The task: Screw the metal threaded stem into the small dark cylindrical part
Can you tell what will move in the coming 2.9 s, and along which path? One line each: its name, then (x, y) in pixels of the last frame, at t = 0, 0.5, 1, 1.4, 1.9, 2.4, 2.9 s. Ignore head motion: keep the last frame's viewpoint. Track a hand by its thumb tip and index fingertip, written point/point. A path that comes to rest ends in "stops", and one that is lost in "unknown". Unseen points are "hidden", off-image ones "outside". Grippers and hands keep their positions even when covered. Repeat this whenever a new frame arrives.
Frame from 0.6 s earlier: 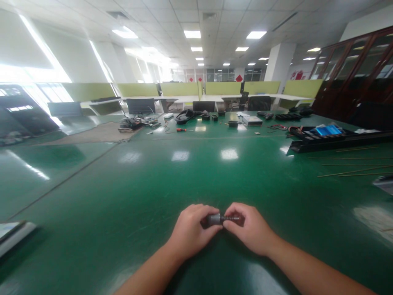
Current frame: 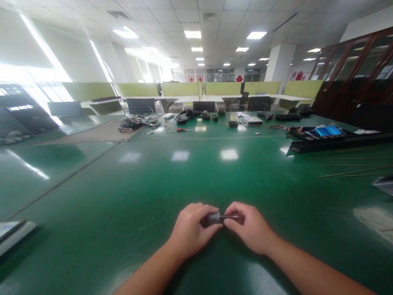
dark cylindrical part with metal stem: (219, 218) (218, 216) (217, 215) (217, 214) (217, 212) stops
left hand: (219, 224)/(218, 215) (217, 223)/(218, 212) (216, 222)/(217, 210) (215, 221)/(216, 208) (216, 219)/(216, 207) (215, 218)/(215, 207) (213, 218)/(213, 206)

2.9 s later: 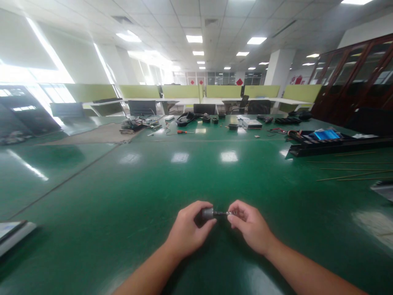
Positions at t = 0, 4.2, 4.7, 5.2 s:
right hand: (229, 217)/(229, 218) (219, 227)/(215, 241) (216, 235)/(213, 238) (223, 223)/(223, 219)

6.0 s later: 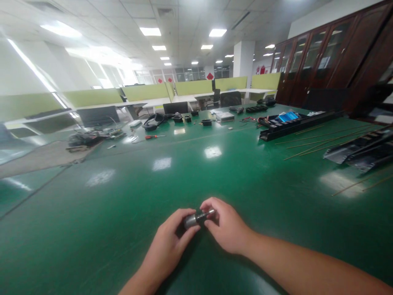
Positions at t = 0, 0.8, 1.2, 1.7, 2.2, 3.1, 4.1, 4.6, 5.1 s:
right hand: (209, 224)/(202, 213) (204, 227)/(201, 222) (204, 226)/(202, 222) (203, 226)/(202, 222) (204, 224)/(203, 221) (205, 225)/(205, 220) (204, 221)/(206, 217) (204, 218)/(205, 215) (205, 216)/(206, 214)

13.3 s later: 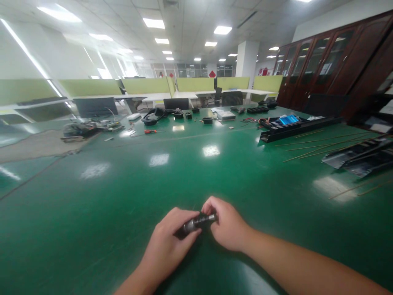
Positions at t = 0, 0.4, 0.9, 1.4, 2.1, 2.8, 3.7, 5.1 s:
left hand: (196, 228)/(200, 218) (195, 231)/(194, 216) (195, 231)/(196, 226) (195, 232)/(196, 225) (196, 232)/(196, 227) (195, 230)/(196, 225) (195, 229)/(194, 224) (194, 228)/(193, 223)
right hand: (218, 225)/(205, 215) (213, 226)/(203, 216) (210, 228)/(202, 222) (206, 231)/(201, 225) (205, 229)/(202, 226) (205, 228)/(203, 226) (204, 227)/(203, 223) (204, 225)/(204, 222)

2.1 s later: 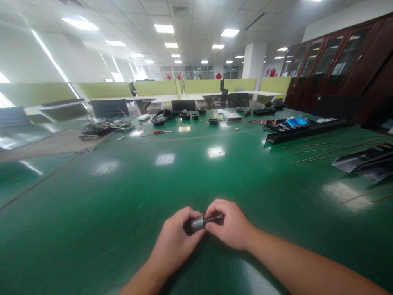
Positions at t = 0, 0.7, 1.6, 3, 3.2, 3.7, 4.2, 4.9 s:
left hand: (202, 228)/(202, 223) (201, 226)/(202, 221) (201, 225)/(200, 220) (200, 224)/(199, 220) (200, 223)/(199, 219) (199, 221)/(197, 217) stops

